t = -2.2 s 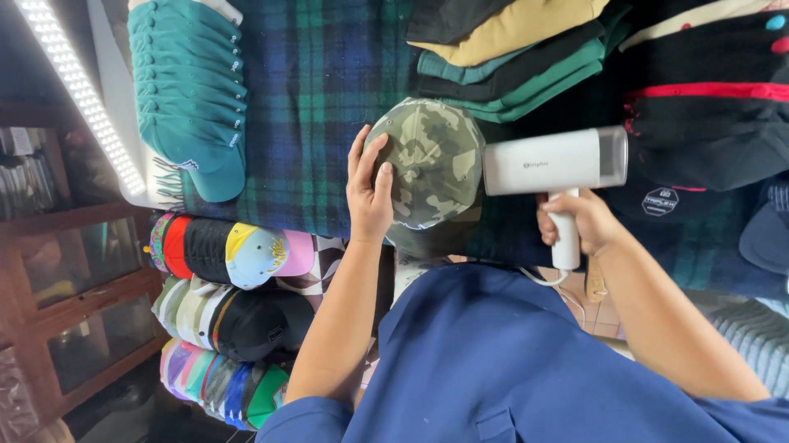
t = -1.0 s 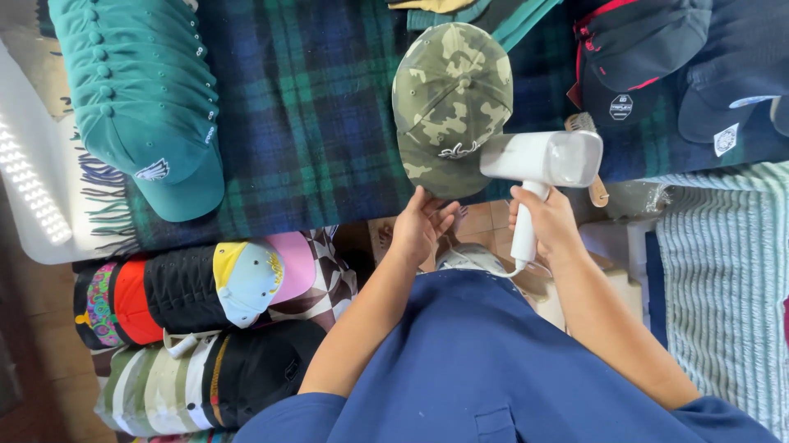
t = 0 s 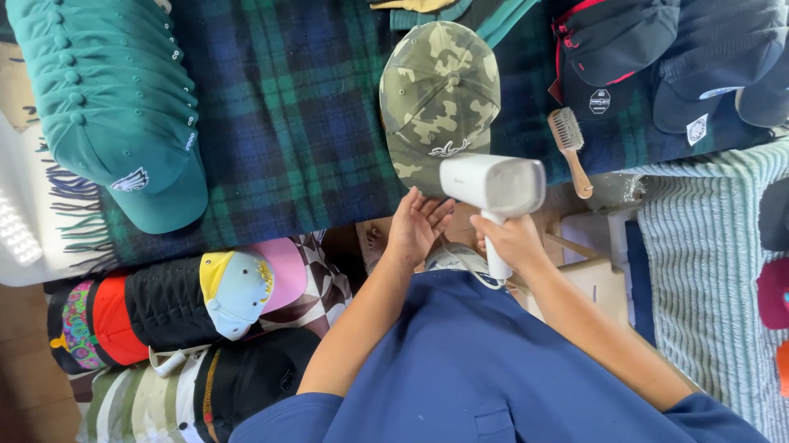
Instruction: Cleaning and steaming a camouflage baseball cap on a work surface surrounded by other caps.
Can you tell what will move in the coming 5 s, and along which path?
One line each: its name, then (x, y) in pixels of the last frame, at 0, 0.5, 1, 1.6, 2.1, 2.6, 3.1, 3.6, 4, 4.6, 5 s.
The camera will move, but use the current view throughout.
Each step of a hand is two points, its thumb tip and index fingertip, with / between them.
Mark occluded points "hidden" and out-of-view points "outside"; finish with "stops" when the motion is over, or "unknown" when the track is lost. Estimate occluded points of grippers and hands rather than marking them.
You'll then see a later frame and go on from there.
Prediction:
white handheld steamer: (492, 186) (406, 202) (479, 191) (535, 149) (504, 177) (420, 195) (396, 187) (384, 179) (405, 181) (405, 194) (373, 172)
left hand: (414, 187)/(428, 198) (387, 190)/(423, 190) (380, 190)/(420, 197) (376, 190)/(410, 188) (409, 188)/(429, 195) (453, 233)/(427, 218) (422, 211)/(412, 210) (419, 193)/(416, 197) (442, 190)/(441, 200) (442, 206)/(444, 212) (411, 181)/(407, 184)
right hand: (474, 219)/(478, 225) (421, 236)/(437, 219) (484, 226)/(506, 207) (538, 184)/(537, 186) (499, 211)/(514, 181) (441, 218)/(434, 213) (480, 95)/(468, 95) (437, 54)/(426, 21) (436, 56)/(425, 21) (439, 50)/(426, 20) (441, 49)/(427, 20)

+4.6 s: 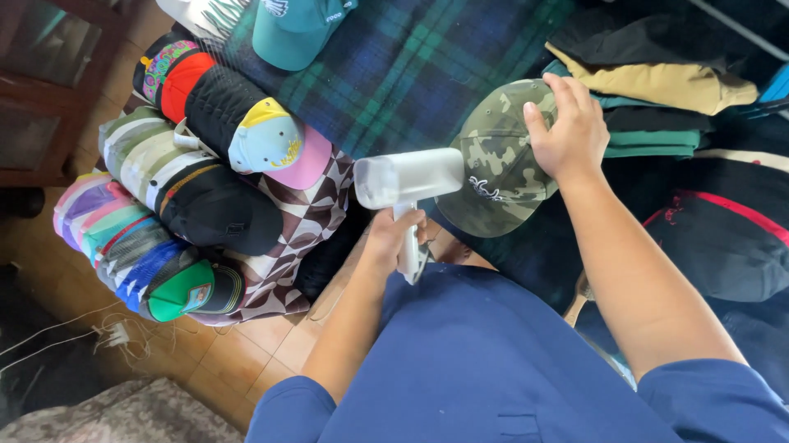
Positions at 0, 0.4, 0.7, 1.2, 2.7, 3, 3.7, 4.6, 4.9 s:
camouflage baseball cap: (504, 158) (501, 155) (502, 155) (506, 157) (519, 160) (509, 146) (503, 115) (512, 102) (510, 98)
white handheld steamer: (408, 180) (407, 146) (421, 189) (419, 178) (489, 118) (463, 56) (436, 79) (457, 40) (506, 1)
left hand: (423, 214)/(420, 220) (424, 178)/(422, 179) (436, 221)/(434, 226) (434, 213)/(436, 199) (489, 167)/(458, 137) (459, 111)/(447, 88) (418, 102)/(418, 109) (433, 66)/(420, 77) (478, 28)/(470, 38)
right hand: (532, 106)/(547, 77) (533, 106)/(547, 78) (535, 106)/(548, 77) (548, 104)/(557, 81) (555, 97)/(556, 79) (560, 98)/(556, 79) (581, 101)/(575, 88) stops

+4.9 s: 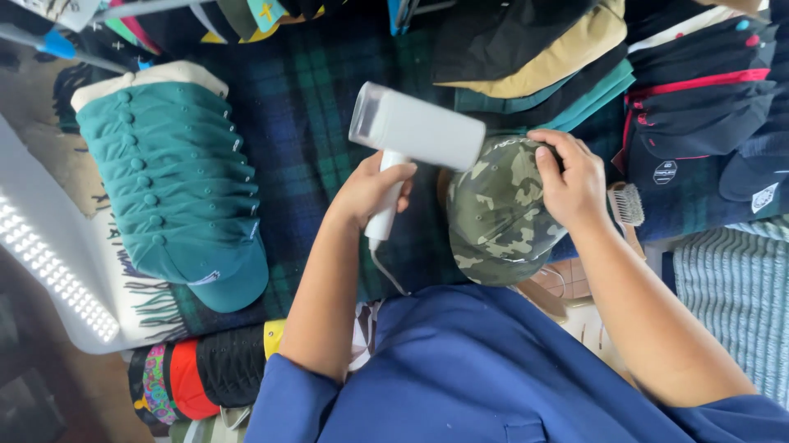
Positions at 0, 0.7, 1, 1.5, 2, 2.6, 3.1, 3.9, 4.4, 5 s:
camouflage baseball cap: (505, 209) (505, 210) (505, 212) (506, 214) (516, 212) (494, 198) (494, 198) (494, 198) (494, 198) (498, 204)
white handheld steamer: (417, 129) (428, 124) (446, 110) (493, 113) (504, 231) (577, 219) (567, 315) (655, 263) (567, 157) (603, 173)
left hand: (418, 172)/(412, 177) (417, 164)/(410, 166) (424, 154)/(422, 156) (463, 176)/(456, 173) (498, 275)/(452, 257) (570, 265)/(536, 229) (563, 328)/(543, 350) (634, 337)/(660, 318) (469, 273)/(469, 249) (445, 227)/(436, 203)
right hand: (544, 146)/(532, 136) (542, 151)/(535, 139) (542, 151)/(537, 139) (542, 148)/(539, 137) (579, 165)/(570, 151) (612, 291)/(604, 273) (600, 297)/(591, 289) (563, 296)/(572, 245) (542, 189)/(583, 167) (545, 212)/(539, 202)

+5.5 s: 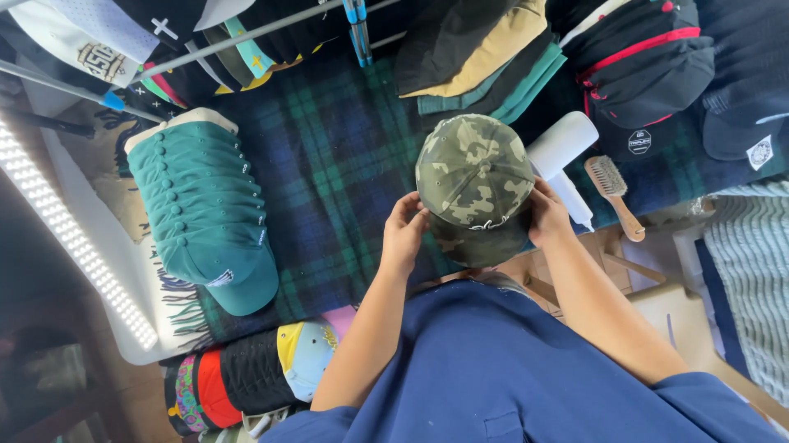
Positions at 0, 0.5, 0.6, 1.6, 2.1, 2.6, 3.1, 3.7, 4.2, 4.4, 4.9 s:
camouflage baseball cap: (476, 188) (478, 186) (478, 186) (481, 183) (478, 185) (480, 188) (472, 209) stops
left hand: (429, 210)/(422, 193) (404, 182)/(397, 164) (411, 173)/(406, 153) (424, 149)/(436, 130) (416, 184)/(422, 171) (424, 175)/(429, 156) (414, 198)/(420, 179) (415, 237)/(420, 232) (427, 238)/(435, 236) stops
right hand: (522, 184)/(520, 174) (546, 141)/(539, 131) (548, 132)/(534, 116) (506, 119)/(484, 115) (521, 135)/(504, 129) (522, 132)/(497, 141) (516, 165)/(501, 171) (519, 201)/(505, 204) (514, 215)/(506, 216) (514, 213)/(507, 214) (523, 203)/(517, 211)

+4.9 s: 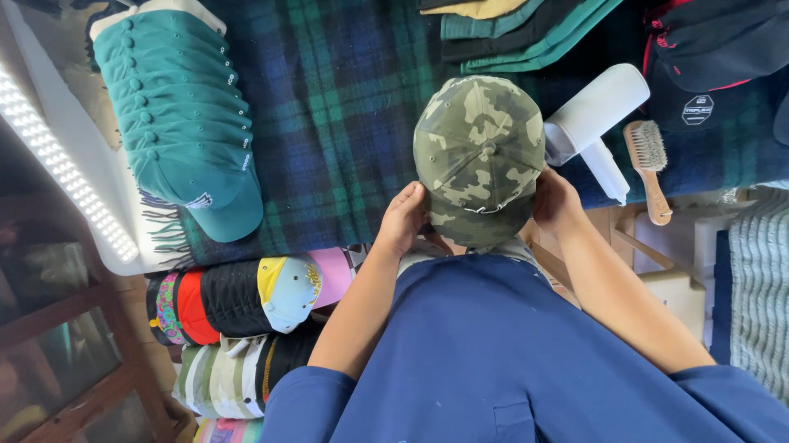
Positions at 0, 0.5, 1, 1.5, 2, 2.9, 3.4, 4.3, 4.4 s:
left hand: (421, 186)/(431, 191) (413, 178)/(435, 179) (438, 225)/(452, 212) (448, 225)/(461, 214) (419, 191)/(430, 189) (416, 175)/(437, 181) (384, 148)/(390, 140) (468, 100)/(465, 73) (452, 94)/(454, 76)
right hand: (540, 162)/(531, 171) (533, 156)/(512, 159) (531, 187)/(505, 188) (514, 202)/(504, 200) (545, 160)/(519, 159) (535, 161)/(514, 168) (570, 124)/(553, 107) (493, 95)/(489, 70) (500, 87)/(493, 76)

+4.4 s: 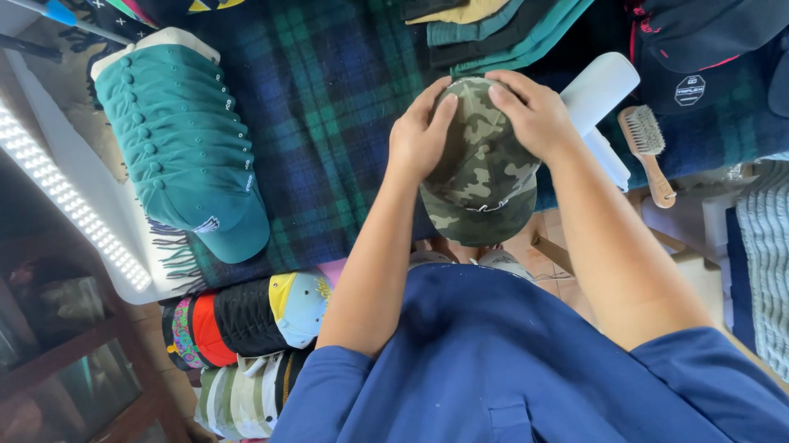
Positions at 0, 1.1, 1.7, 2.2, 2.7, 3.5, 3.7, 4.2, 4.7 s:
camouflage baseball cap: (478, 161) (480, 159) (477, 162) (479, 172) (481, 177) (481, 183) (482, 183) (479, 156) (477, 159)
left hand: (449, 98)/(449, 81) (410, 126)/(424, 105) (410, 158)/(421, 136) (413, 164)/(433, 150) (414, 177)/(413, 151) (415, 177)/(418, 155) (416, 178)/(415, 154) stops
right hand: (495, 87)/(487, 77) (533, 102)/(507, 85) (513, 148)/(539, 113) (519, 136)/(526, 119) (531, 132)/(523, 125) (529, 133)/(518, 130) (529, 133)/(518, 131) (530, 131)/(517, 126) (531, 130)/(516, 123)

